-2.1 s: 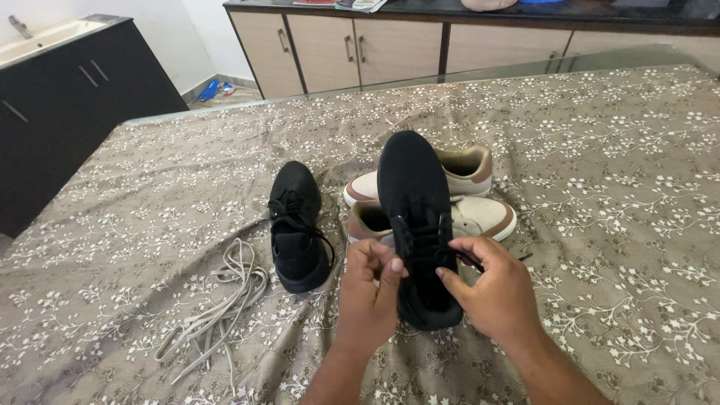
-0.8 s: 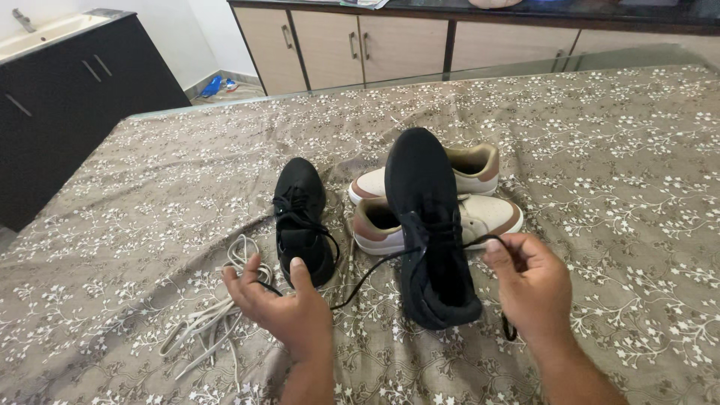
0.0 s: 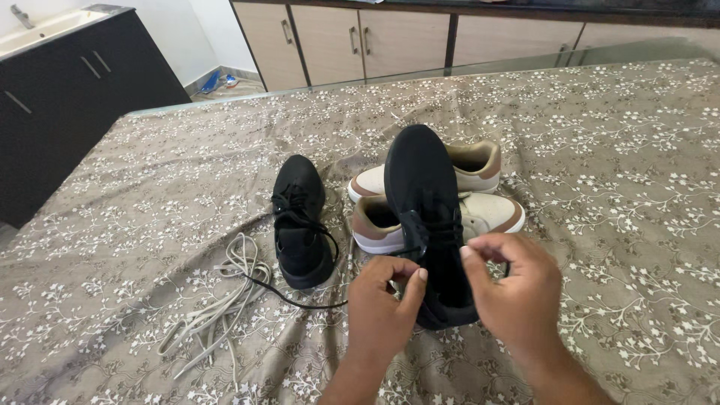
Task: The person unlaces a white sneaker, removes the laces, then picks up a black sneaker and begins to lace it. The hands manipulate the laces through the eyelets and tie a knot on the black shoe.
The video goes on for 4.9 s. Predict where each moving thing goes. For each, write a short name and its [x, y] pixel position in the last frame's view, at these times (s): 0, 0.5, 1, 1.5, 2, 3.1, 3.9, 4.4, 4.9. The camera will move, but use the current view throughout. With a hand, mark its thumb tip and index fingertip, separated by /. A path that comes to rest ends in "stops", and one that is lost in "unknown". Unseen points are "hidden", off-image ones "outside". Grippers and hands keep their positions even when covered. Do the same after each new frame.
black shoelace: [431, 240] [426, 234] [424, 239] [422, 237] [421, 235] [429, 245] [424, 244] [449, 256] [427, 243]
left hand: [420, 274]/[413, 273] [417, 265]/[400, 256] [409, 259]/[401, 248] [391, 250]/[404, 248] [386, 250]/[406, 255] [396, 250]/[402, 269] [397, 250]/[403, 272] [401, 253]/[410, 268] [398, 252]/[409, 269]
right hand: [469, 251]/[476, 246] [429, 271]/[431, 246] [430, 274]/[424, 251] [419, 279]/[408, 241] [405, 265]/[408, 245] [448, 269]/[453, 261] [421, 265]/[429, 263] [508, 290]/[507, 288] [414, 264]/[429, 254]

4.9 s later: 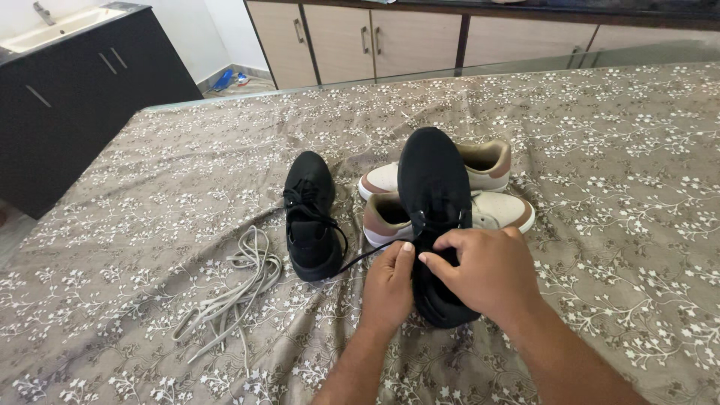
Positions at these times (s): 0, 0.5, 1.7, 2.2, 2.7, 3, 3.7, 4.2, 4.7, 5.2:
black shoelace: [436, 235] [459, 253] [478, 256] [489, 275] [492, 276] [484, 267] [460, 239] stops
left hand: [407, 245]/[417, 261] [406, 245]/[414, 262] [408, 245]/[420, 256] [415, 247]/[422, 254] [424, 250]/[422, 259] [428, 251]/[420, 258] [464, 248]/[457, 232] [459, 244]/[457, 236] [399, 238]/[407, 228] [472, 251]/[461, 235]
right hand: [423, 256]/[437, 246] [495, 274]/[500, 283] [532, 274]/[538, 285] [606, 279]/[587, 304] [679, 272]/[614, 308] [530, 287]/[528, 309] [472, 245]/[480, 235] [490, 240]/[488, 230] [482, 246]/[486, 241] [487, 245]/[478, 244]

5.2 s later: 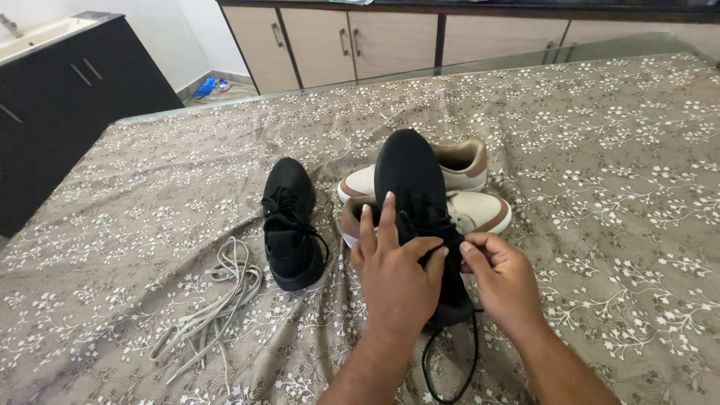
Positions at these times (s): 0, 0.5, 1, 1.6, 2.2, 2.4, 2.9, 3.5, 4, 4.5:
black shoelace: [434, 236] [423, 241] [425, 237] [422, 236] [409, 238] [417, 235] [420, 229] [420, 229] [436, 238] [438, 242]
left hand: [449, 253]/[438, 238] [356, 245]/[366, 239] [409, 248]/[402, 235] [400, 248]/[403, 242] [335, 249]/[315, 236] [386, 250]/[366, 223] [390, 258]/[380, 260] [374, 254]/[365, 249] [387, 261]/[380, 262] [381, 261]/[376, 260]
right hand: [466, 246]/[457, 245] [464, 243]/[463, 238] [462, 244]/[461, 244] [468, 243]/[470, 231] [467, 244]/[468, 236] [465, 244]/[465, 241] [464, 246]/[464, 246] [462, 262]/[469, 251] [461, 273]/[460, 282] [464, 295]/[461, 301]

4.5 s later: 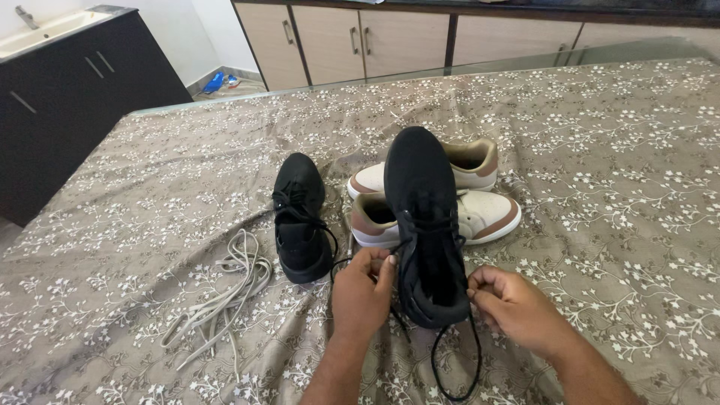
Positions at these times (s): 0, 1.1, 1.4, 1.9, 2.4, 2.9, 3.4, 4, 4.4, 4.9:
black shoelace: [448, 242] [451, 230] [442, 227] [429, 223] [422, 224] [419, 230] [428, 246] [423, 232] [428, 245] [445, 247]
left hand: [391, 259]/[386, 258] [389, 255]/[383, 250] [429, 253]/[404, 246] [405, 243]/[404, 246] [383, 239]/[402, 243] [383, 241]/[397, 253] [380, 241]/[395, 253] [388, 242]/[401, 256] [387, 242]/[399, 258] [387, 242]/[402, 252]
right hand: [472, 295]/[469, 301] [491, 254]/[498, 233] [486, 254]/[490, 250] [426, 259]/[424, 236] [408, 262]/[405, 236] [400, 257]/[409, 249] [448, 261]/[447, 257] [402, 256]/[409, 240] [436, 259]/[438, 254] [498, 260]/[493, 259]

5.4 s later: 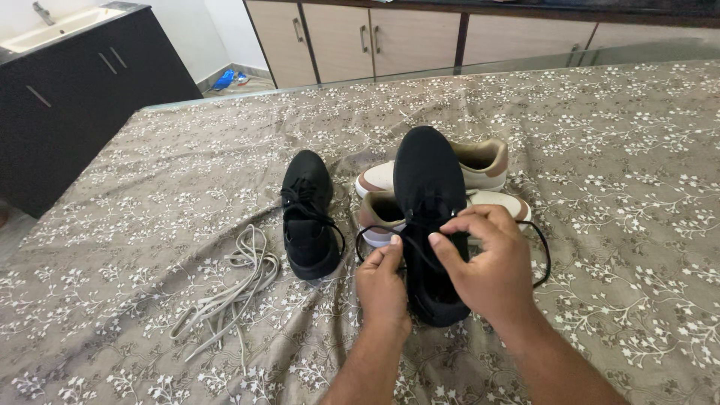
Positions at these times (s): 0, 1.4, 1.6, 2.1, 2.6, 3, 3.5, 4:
black shoelace: [436, 234] [475, 253] [476, 252] [441, 228] [461, 242] [497, 238] [485, 256] [479, 263]
left hand: [395, 239]/[408, 251] [396, 237]/[408, 256] [400, 239]/[414, 254] [404, 241]/[417, 247] [401, 239]/[415, 247] [401, 237]/[414, 246] [416, 240]/[417, 244] [423, 243]/[419, 246]
right hand: [436, 240]/[449, 231] [556, 273]/[554, 279] [540, 265]/[538, 266] [430, 256]/[436, 238] [481, 252]/[476, 257] [606, 237]/[591, 240] [566, 270]/[570, 265] [480, 345]/[481, 353]

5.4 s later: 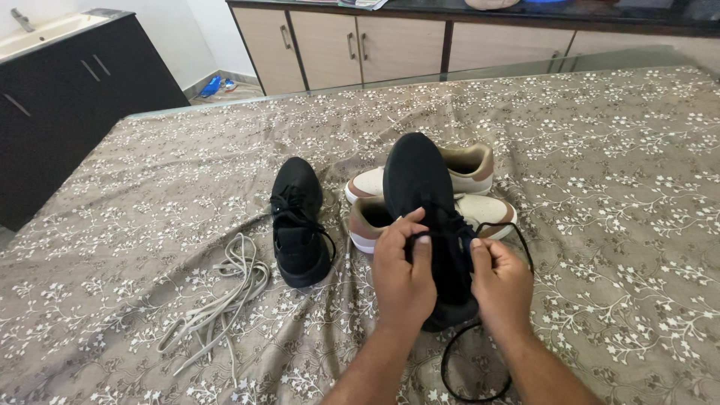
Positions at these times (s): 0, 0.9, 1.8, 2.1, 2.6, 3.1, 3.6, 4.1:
black shoelace: [446, 234] [454, 239] [420, 243] [429, 241] [431, 238] [399, 254] [426, 231] [448, 227]
left hand: [422, 239]/[422, 233] [466, 262]/[454, 239] [338, 252]/[349, 245] [411, 244]/[394, 229] [429, 254]/[429, 250] [335, 230]/[347, 241] [384, 257]/[376, 238] [396, 266]/[394, 259]
right hand: [476, 244]/[467, 253] [471, 241]/[468, 246] [477, 241]/[472, 247] [474, 242]/[469, 248] [471, 243]/[469, 246] [474, 244]/[470, 247] [464, 250]/[467, 251] [500, 240]/[497, 242]

